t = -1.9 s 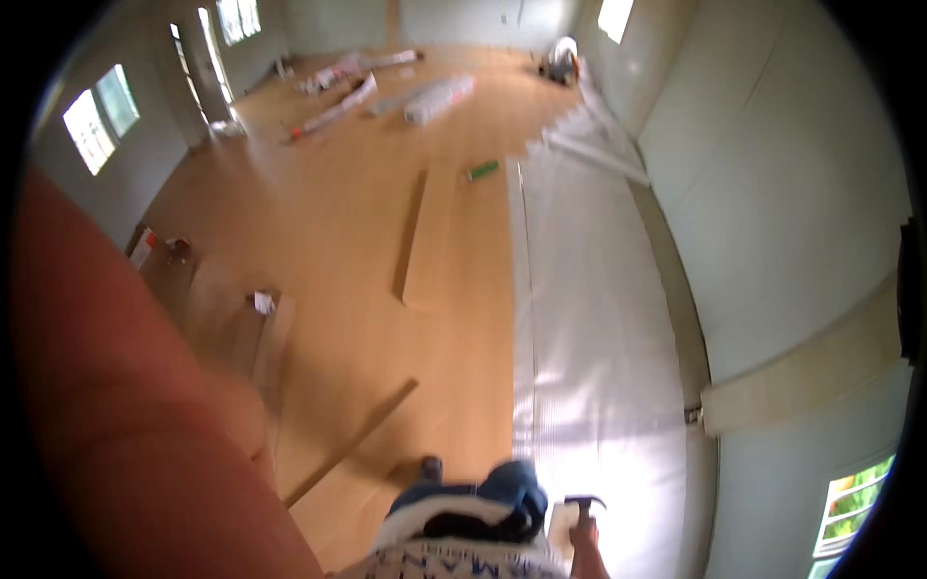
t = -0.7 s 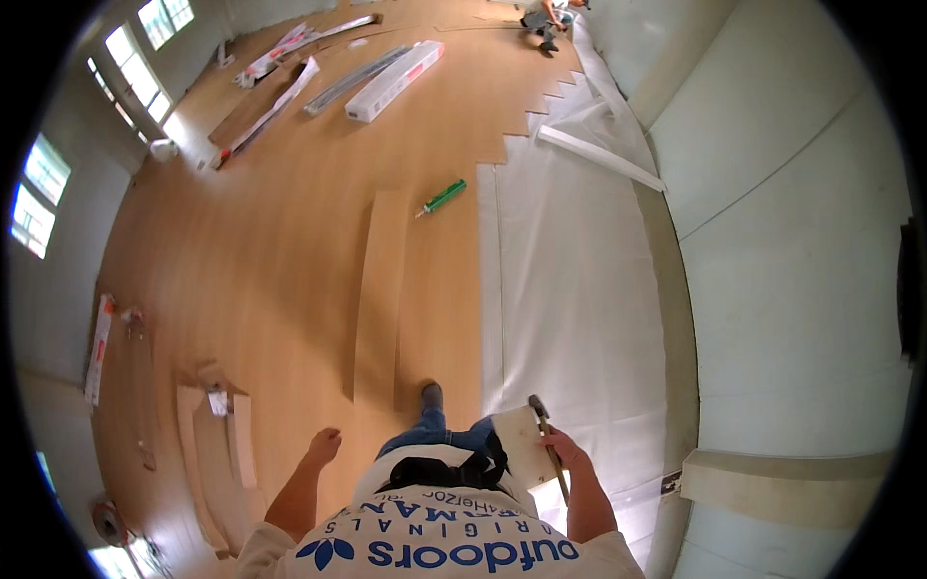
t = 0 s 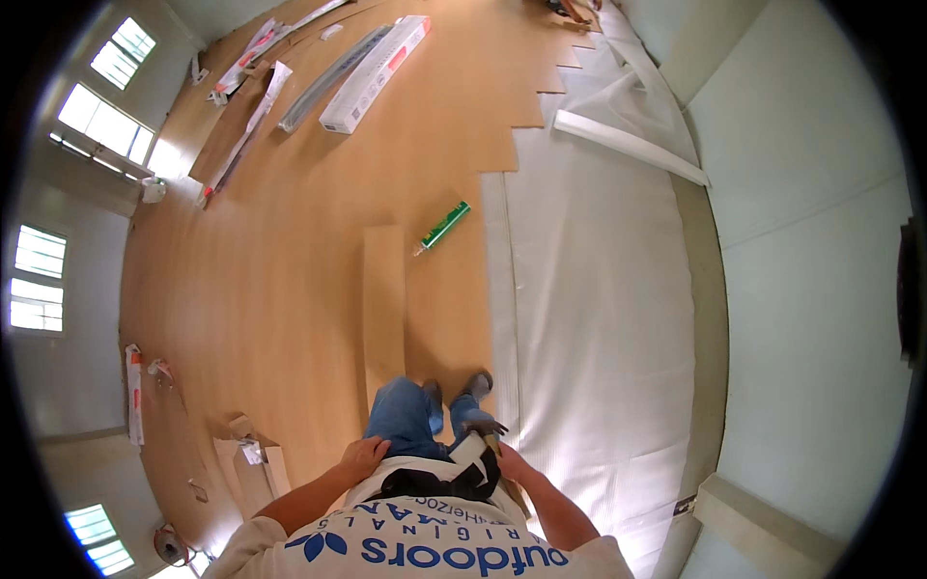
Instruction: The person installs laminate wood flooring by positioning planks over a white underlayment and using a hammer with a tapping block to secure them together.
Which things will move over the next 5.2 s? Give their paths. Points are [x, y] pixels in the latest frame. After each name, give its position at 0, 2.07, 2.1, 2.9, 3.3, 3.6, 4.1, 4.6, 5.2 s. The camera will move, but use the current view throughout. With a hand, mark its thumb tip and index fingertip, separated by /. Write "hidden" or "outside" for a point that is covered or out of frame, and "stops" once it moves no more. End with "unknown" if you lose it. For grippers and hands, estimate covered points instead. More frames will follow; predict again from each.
claw hammer with yellow-green handle: [490, 441] [465, 319] [465, 318] [461, 314] [466, 320] [467, 320] [476, 330] stops
white rectangular tapping block: [472, 455] [458, 333] [457, 332] [459, 322] [460, 335] [461, 333] [472, 337] stops
green sealant tube: [445, 226] [310, 307] [317, 308] stops
light wood laminate plank: [384, 311] [384, 311] [384, 311] [384, 311] [379, 312] [395, 299] [385, 287] [377, 274] [509, 165]
left hand: [388, 444]/[381, 451] [330, 295]/[322, 291] [338, 284]/[332, 279] [394, 247]/[396, 246] [372, 309]/[351, 308] [387, 313]/[368, 305] [382, 326]/[380, 331] [364, 260]/[359, 261] [443, 154]/[449, 138]
right hand: [488, 456]/[489, 448] [470, 329]/[477, 327] [469, 329]/[476, 326] [462, 330]/[469, 327] [472, 337]/[477, 335] [476, 334]/[480, 333] [494, 346]/[499, 345] [534, 329]/[539, 327] [544, 244]/[557, 235]

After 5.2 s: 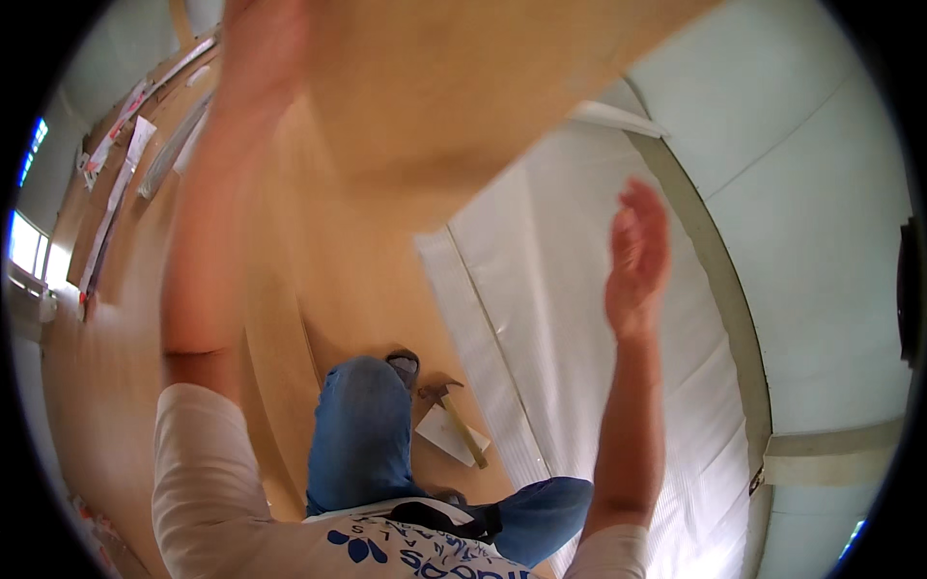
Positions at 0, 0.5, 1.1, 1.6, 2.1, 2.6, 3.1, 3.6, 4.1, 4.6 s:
light wood laminate plank: [449, 80] [522, 207] [456, 272] [456, 267] [452, 292] [458, 310] [478, 340] [480, 357] [475, 349] [456, 312]
left hand: outside [441, 167]/[449, 185] [413, 243]/[411, 267] [412, 252]/[407, 264] [486, 251]/[471, 253] [479, 240]/[467, 239] [470, 229]/[460, 227] [462, 263]/[470, 244] [458, 265]/[460, 249] [511, 335]/[493, 328]
right hand: [620, 204]/[626, 180] [621, 294]/[625, 304] [520, 323]/[529, 341] [519, 324]/[528, 341] [508, 332]/[518, 341] [535, 400]/[540, 406] [543, 391]/[541, 400] [535, 385]/[536, 396] [537, 398]/[539, 410] [553, 459]/[560, 464]

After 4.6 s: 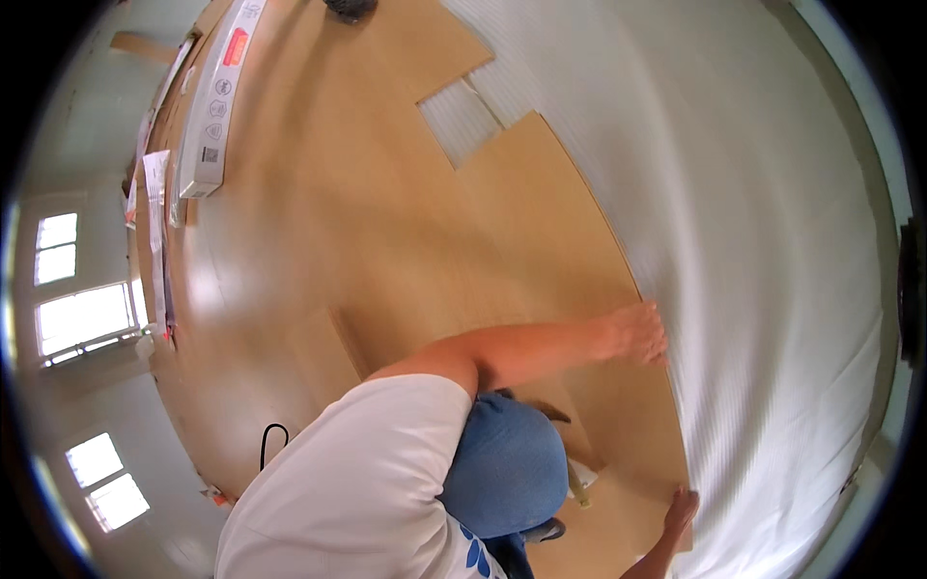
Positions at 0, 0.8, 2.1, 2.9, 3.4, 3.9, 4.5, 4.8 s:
claw hammer with yellow-green handle: [574, 481] hidden [552, 489] [615, 394] [609, 448] [733, 370] [778, 269] [755, 281]
white rectangular tapping block: [582, 475] [582, 475] [550, 468] [653, 341] [662, 263] [663, 266] [657, 268] [667, 277]
light wood laminate plank: [587, 297] [576, 275] [593, 329] stops
left hand: [659, 363]/[636, 345] [634, 253]/[601, 258] [553, 353]/[564, 344] [651, 279]/[664, 265] [660, 203]/[659, 203] [662, 211]/[664, 201] [621, 185]/[643, 186] [665, 227]/[667, 212]
right hand: [675, 488]/[682, 491] [670, 439]/[681, 449] [558, 489]/[563, 485] [616, 398]/[626, 399] [599, 452]/[611, 461] [728, 390]/[744, 388] [770, 285]/[782, 280] [748, 297]/[761, 292]

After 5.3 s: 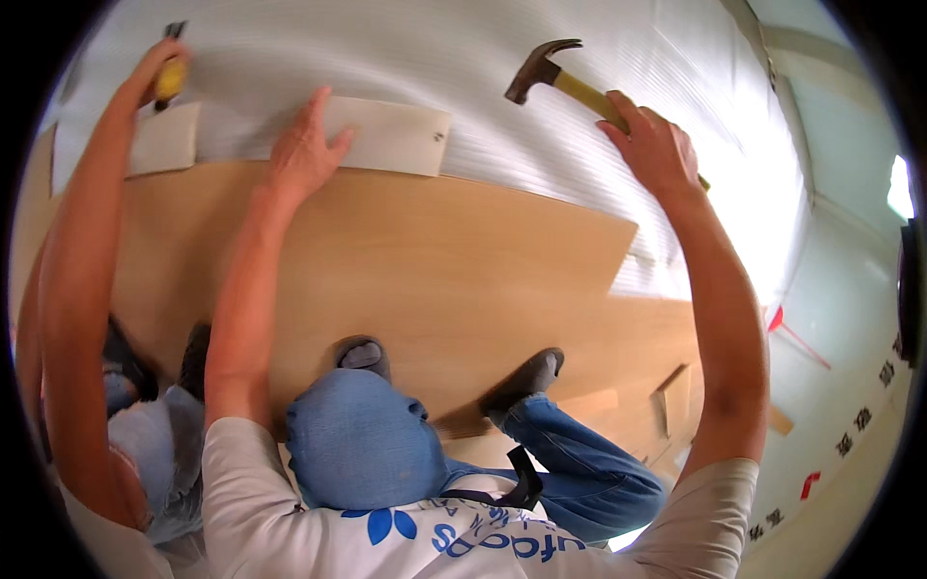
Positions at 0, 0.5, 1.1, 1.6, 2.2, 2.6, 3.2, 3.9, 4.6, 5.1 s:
claw hammer with yellow-green handle: [591, 98] [646, 135] [662, 145] [635, 157] [564, 197] [583, 220] [591, 261] [601, 274] [640, 304] [630, 309]
white rectangular tapping block: [384, 138] [564, 181] [567, 178] [568, 180] [533, 170] [576, 193] [604, 246] [604, 261] [605, 270] [608, 273]
left hand: [347, 130]/[321, 88] [541, 190]/[533, 137] [541, 193]/[532, 140] [512, 201]/[524, 162] [291, 406]/[280, 393] outside [581, 369]/[572, 338] [568, 293]/[565, 286] [565, 300]/[561, 292] [568, 302]/[559, 298]
right hand: [606, 122]/[613, 100] [652, 146]/[654, 134] [665, 160]/[668, 141] [648, 173]/[655, 164] [560, 211]/[569, 193] [584, 237]/[591, 219] [586, 273]/[593, 268] [595, 282]/[598, 284] [630, 305]/[630, 306] [627, 311]/[630, 308]

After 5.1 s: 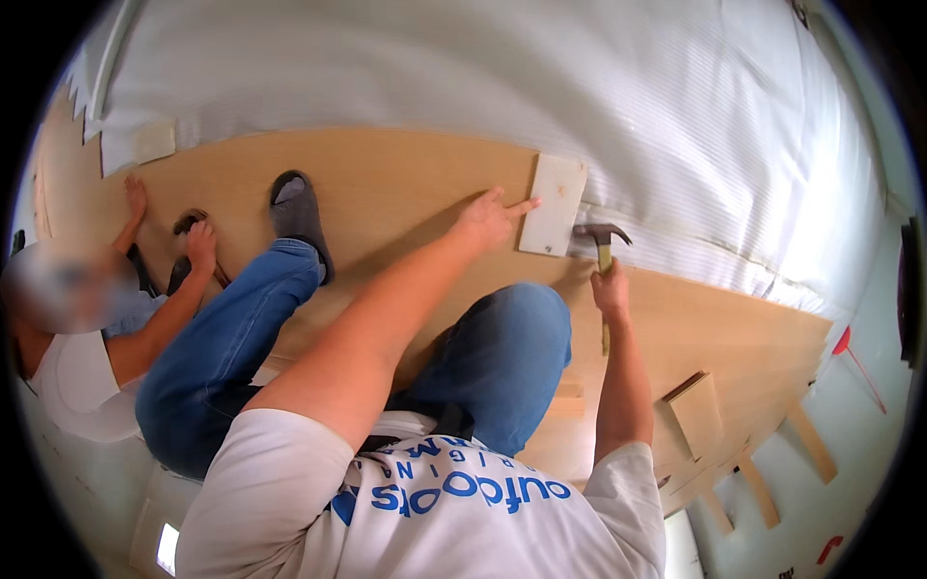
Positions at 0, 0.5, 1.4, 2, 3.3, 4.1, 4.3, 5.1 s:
claw hammer with yellow-green handle: [604, 263] [607, 251] [619, 272] [614, 268] [622, 264] [648, 263] [620, 234] [589, 227]
white rectangular tapping block: [552, 206] [566, 202] [546, 215] [549, 209] [569, 195] [567, 199] [565, 195] [561, 202]
left hand: [494, 231]/[493, 229] [527, 198]/[526, 186] [532, 223]/[551, 206] [521, 228]/[542, 208] [535, 210]/[555, 197] [560, 198]/[532, 188] [550, 196]/[538, 180] [414, 238]/[428, 221]
right hand: [598, 265]/[605, 263] [597, 256]/[605, 245] [611, 265]/[619, 255] [602, 268]/[611, 255] [610, 263]/[616, 256] [631, 260]/[640, 262] [620, 249]/[629, 255] [564, 229]/[577, 227]

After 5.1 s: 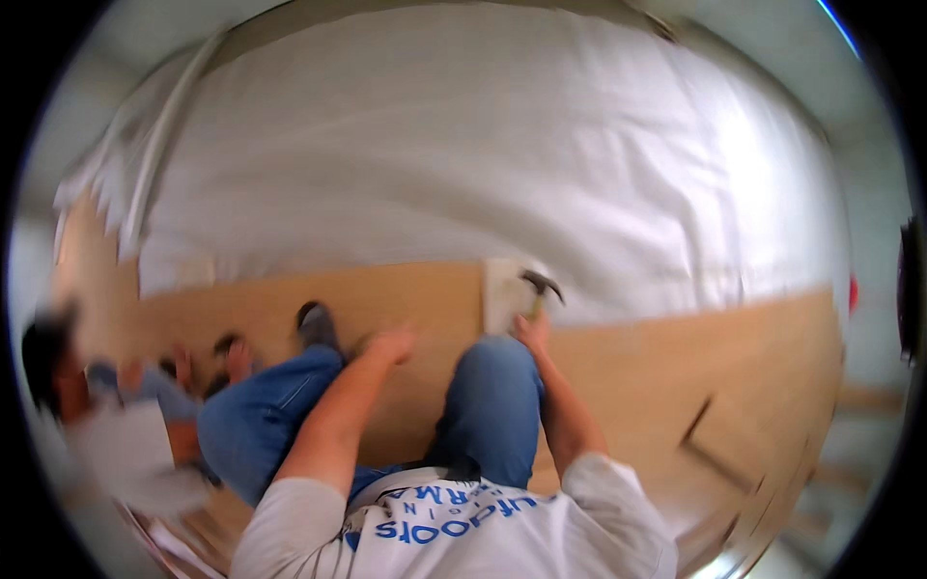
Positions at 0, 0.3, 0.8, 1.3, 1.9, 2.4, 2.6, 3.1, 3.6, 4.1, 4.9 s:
claw hammer with yellow-green handle: [536, 307] [524, 366] [592, 498] [735, 417] [707, 407] [716, 350] [718, 344] hidden hidden hidden hidden
white rectangular tapping block: [508, 295] [502, 333] [587, 469] [712, 391] [694, 382] [713, 337] [714, 333] hidden hidden hidden hidden
light wood laminate plank: [263, 497] [263, 497] [263, 497] [263, 497] [263, 497] [263, 497] [263, 497] [263, 497] [263, 497] [263, 497] [438, 449]
left hand: [401, 348]/[410, 335] [372, 241]/[376, 236] [523, 211]/[526, 207] [569, 278]/[576, 244] [545, 192]/[546, 175] [589, 224]/[576, 206] [571, 306]/[553, 290] [564, 416]/[559, 417] [566, 397]/[552, 400] [541, 496]/[543, 518] [544, 429]/[546, 432]
right hand: [516, 315]/[527, 311] [512, 363]/[520, 359] [589, 487]/[592, 488] [728, 411]/[728, 412] [701, 398]/[700, 404] [715, 346]/[718, 348] [713, 341]/[721, 342] [769, 296]/[768, 296] [691, 264]/[688, 264] unknown

